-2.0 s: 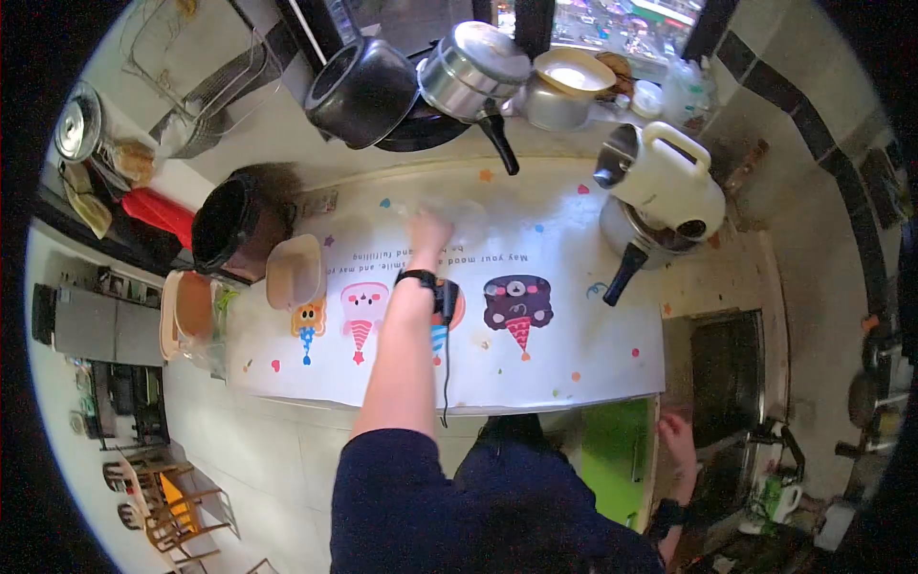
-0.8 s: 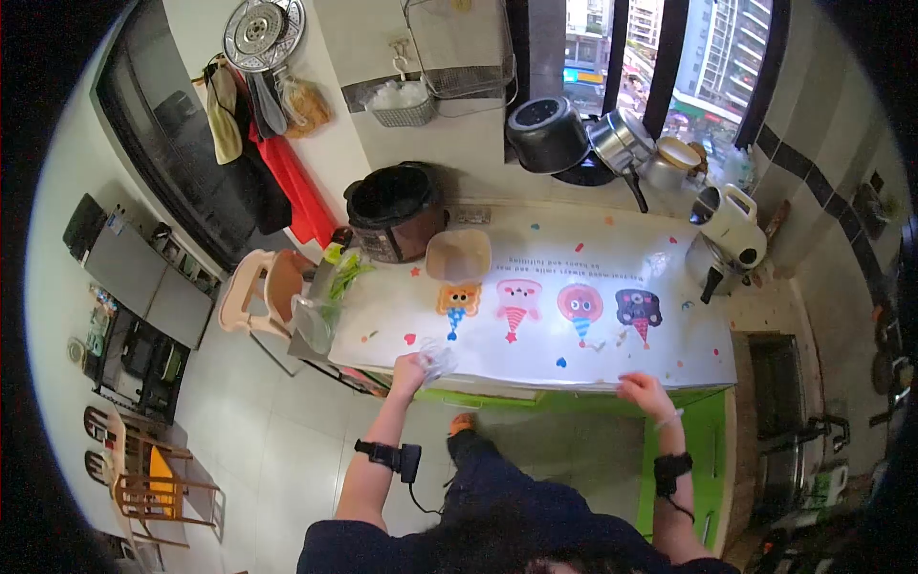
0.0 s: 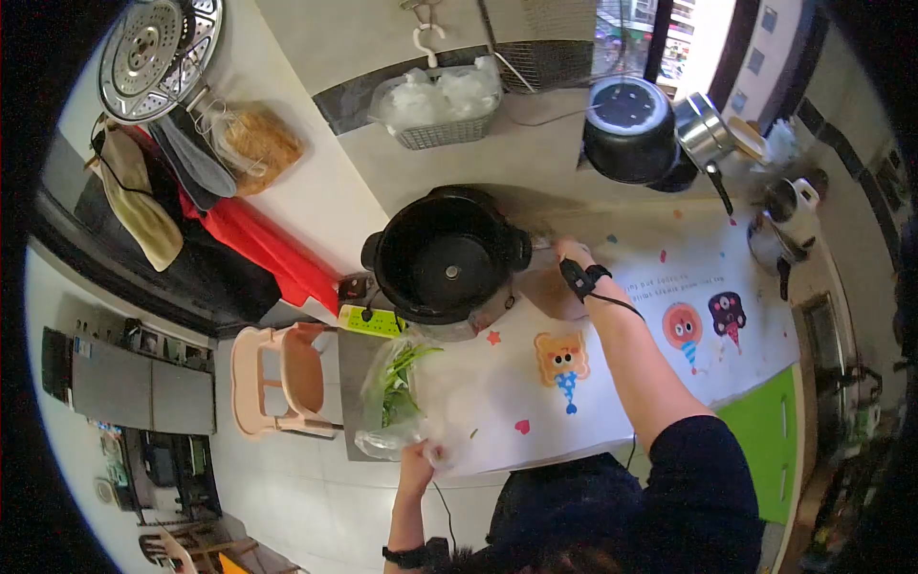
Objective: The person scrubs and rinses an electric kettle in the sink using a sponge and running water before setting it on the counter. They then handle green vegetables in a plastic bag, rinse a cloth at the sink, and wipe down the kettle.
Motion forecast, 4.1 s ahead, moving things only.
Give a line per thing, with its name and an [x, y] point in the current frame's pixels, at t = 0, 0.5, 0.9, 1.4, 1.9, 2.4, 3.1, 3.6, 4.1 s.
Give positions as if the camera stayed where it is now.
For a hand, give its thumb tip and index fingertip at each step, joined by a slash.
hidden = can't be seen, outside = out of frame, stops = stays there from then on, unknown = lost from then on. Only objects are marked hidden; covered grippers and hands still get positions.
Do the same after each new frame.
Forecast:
crumpled clear plastic bag: [438, 456] [449, 464] [482, 460] [406, 496] [300, 463] hidden hidden hidden hidden
beige plastic container: [552, 284] [575, 322] stops
clear plastic wrapper: hidden [546, 224] [452, 84] [406, 89] [344, 162] hidden hidden hidden hidden
plastic bag of green vegetables: [396, 393] [396, 393] [396, 393] [396, 393] [396, 393] [384, 400] [360, 424] [380, 436] [386, 387]
left hand: [439, 446]/[443, 451] [451, 455]/[455, 460] [474, 453]/[477, 457] [399, 489]/[404, 492] [295, 467]/[305, 465] [395, 418]/[393, 415] [363, 446]/[347, 424] [359, 463]/[346, 446] [373, 415]/[366, 411]
right hand: [554, 247]/[556, 249] [557, 211]/[556, 204] [509, 71]/[515, 58] [433, 62]/[435, 58] [339, 147]/[347, 138] [383, 360]/[385, 353] [351, 399]/[357, 398] [383, 385]/[386, 381] [524, 308]/[525, 304]

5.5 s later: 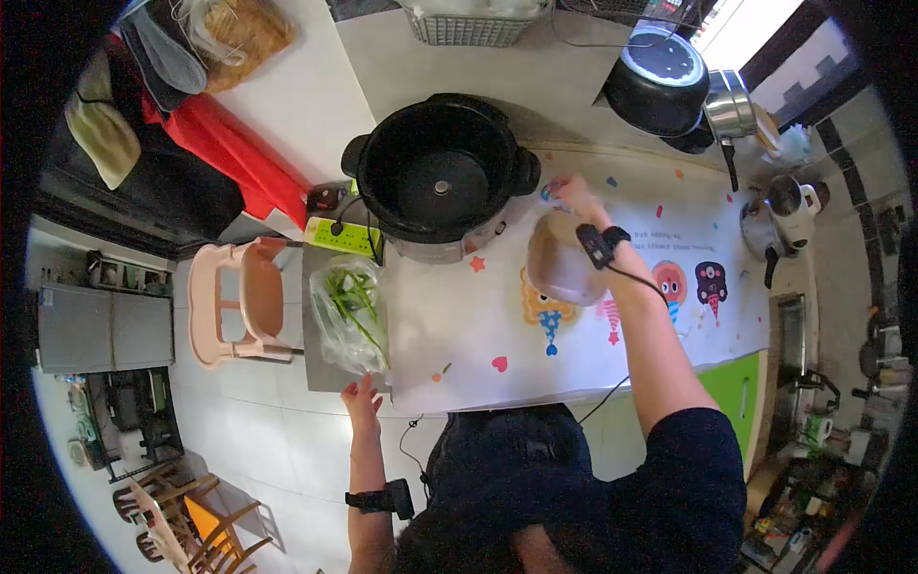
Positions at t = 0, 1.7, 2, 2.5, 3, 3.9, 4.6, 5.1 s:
left hand: [367, 370]/[357, 377] [341, 375]/[339, 375] [344, 383]/[338, 371] [459, 466]/[470, 439] [658, 440]/[672, 413] [778, 335]/[780, 310] [771, 333]/[775, 295] [771, 333]/[776, 296]
right hand: [552, 193]/[552, 190] [352, 345]/[345, 335] [448, 363]/[446, 329] [668, 389]/[667, 378] [694, 504]/[693, 500] [796, 425]/[793, 423] [767, 340]/[768, 339] [762, 338]/[761, 337]

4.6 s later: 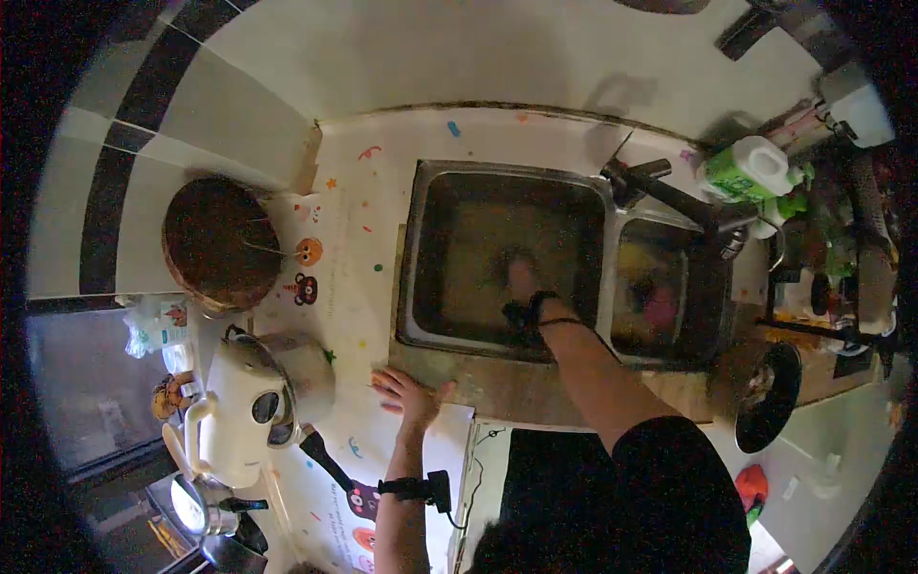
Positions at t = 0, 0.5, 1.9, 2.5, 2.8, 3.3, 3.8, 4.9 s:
right hand: [502, 267]/[504, 255] [501, 264]/[502, 256] [502, 267]/[498, 261] [502, 263]/[502, 256] [501, 264]/[502, 256] [505, 259]/[506, 256] [503, 266]/[501, 258] [666, 284]/[667, 276]

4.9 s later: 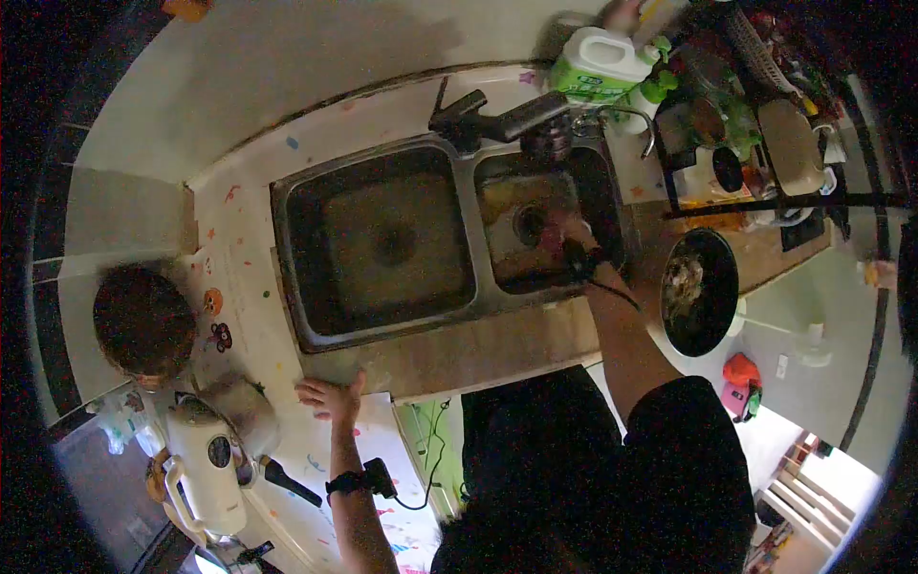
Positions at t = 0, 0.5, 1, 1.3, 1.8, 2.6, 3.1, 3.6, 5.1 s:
pink cloth: [554, 234] [505, 208] [499, 213] [509, 234] [552, 245] [544, 241] stops
yellow sponge cloth: [498, 205] hidden hidden hidden hidden hidden hidden hidden [413, 247]
right hand: [542, 211]/[545, 202] [508, 202]/[510, 187] [510, 210]/[516, 193] [537, 218]/[540, 199] [587, 209]/[589, 210] [523, 192]/[517, 196] [528, 194]/[532, 186] [515, 175]/[521, 171] [532, 188]/[516, 172]

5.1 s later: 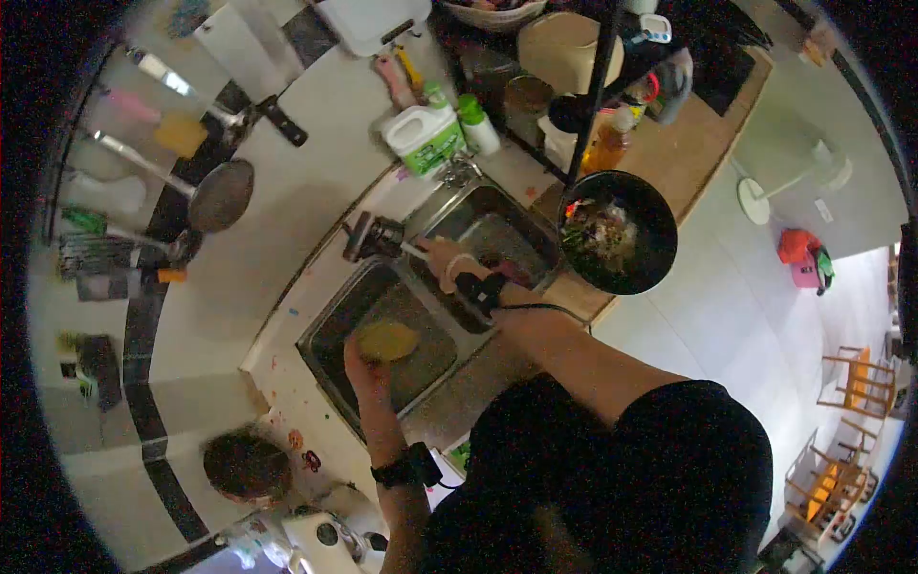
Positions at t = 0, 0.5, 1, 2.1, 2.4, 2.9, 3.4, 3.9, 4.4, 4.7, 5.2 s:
yellow sponge cloth: [386, 340] [354, 398] [356, 407] [360, 415] [362, 417] [361, 418] [361, 426] [361, 418] [357, 410] [362, 411] [360, 385]
tan scrubbing cloth: [429, 255] [410, 258] [425, 249] [419, 235] [408, 250] [413, 241] [425, 241] [459, 211] [482, 245] [464, 225] [460, 193]
left hand: [352, 336]/[361, 330] [326, 399]/[333, 391] [324, 410]/[333, 399] [328, 419]/[334, 410] [329, 422]/[336, 412] [332, 421]/[338, 414] [330, 430]/[336, 422] [330, 422]/[336, 411] [324, 417]/[331, 407] [331, 412]/[338, 403] [334, 381]/[339, 381]
right hand: [431, 257]/[419, 253] [399, 241]/[391, 253] [420, 225]/[411, 239] [420, 230]/[401, 236] [402, 220]/[394, 241] [408, 234]/[398, 232] [412, 213]/[403, 222] [434, 195]/[432, 202] [461, 210]/[444, 216] [474, 216]/[477, 217] [476, 191]/[480, 192]

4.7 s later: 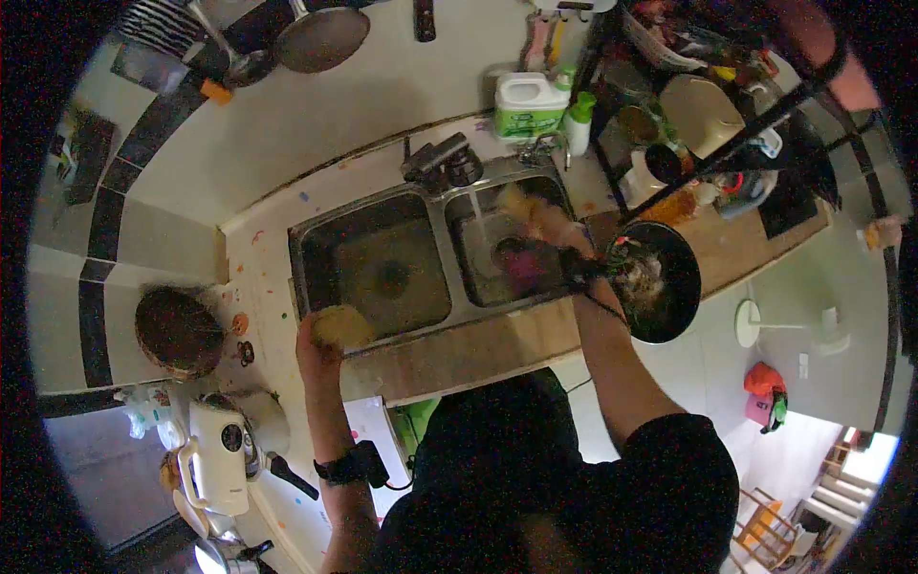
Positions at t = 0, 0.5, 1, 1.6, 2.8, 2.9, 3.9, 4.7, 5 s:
yellow sponge cloth: [341, 327] [358, 300] [411, 273] [376, 278] [409, 270] [417, 265] [464, 221] [487, 239] [486, 230]
tan scrubbing cloth: [516, 202] [534, 172] [576, 134] [567, 34] [559, 36] [564, 34] [559, 67] hidden hidden
left hand: [309, 314]/[320, 307] [333, 283]/[338, 285] [379, 235]/[381, 244] [349, 254]/[352, 260] [375, 251]/[382, 244] [387, 243]/[393, 236] [452, 200]/[456, 205] [484, 191]/[490, 207] [489, 194]/[482, 203]
right hand: [537, 199]/[537, 202] [559, 179]/[559, 181] [605, 105]/[601, 110] [596, 11]/[597, 16] [579, 25]/[579, 20] [589, 30]/[592, 24] [464, 183]/[464, 185] [486, 211]/[491, 208] [544, 199]/[549, 195]

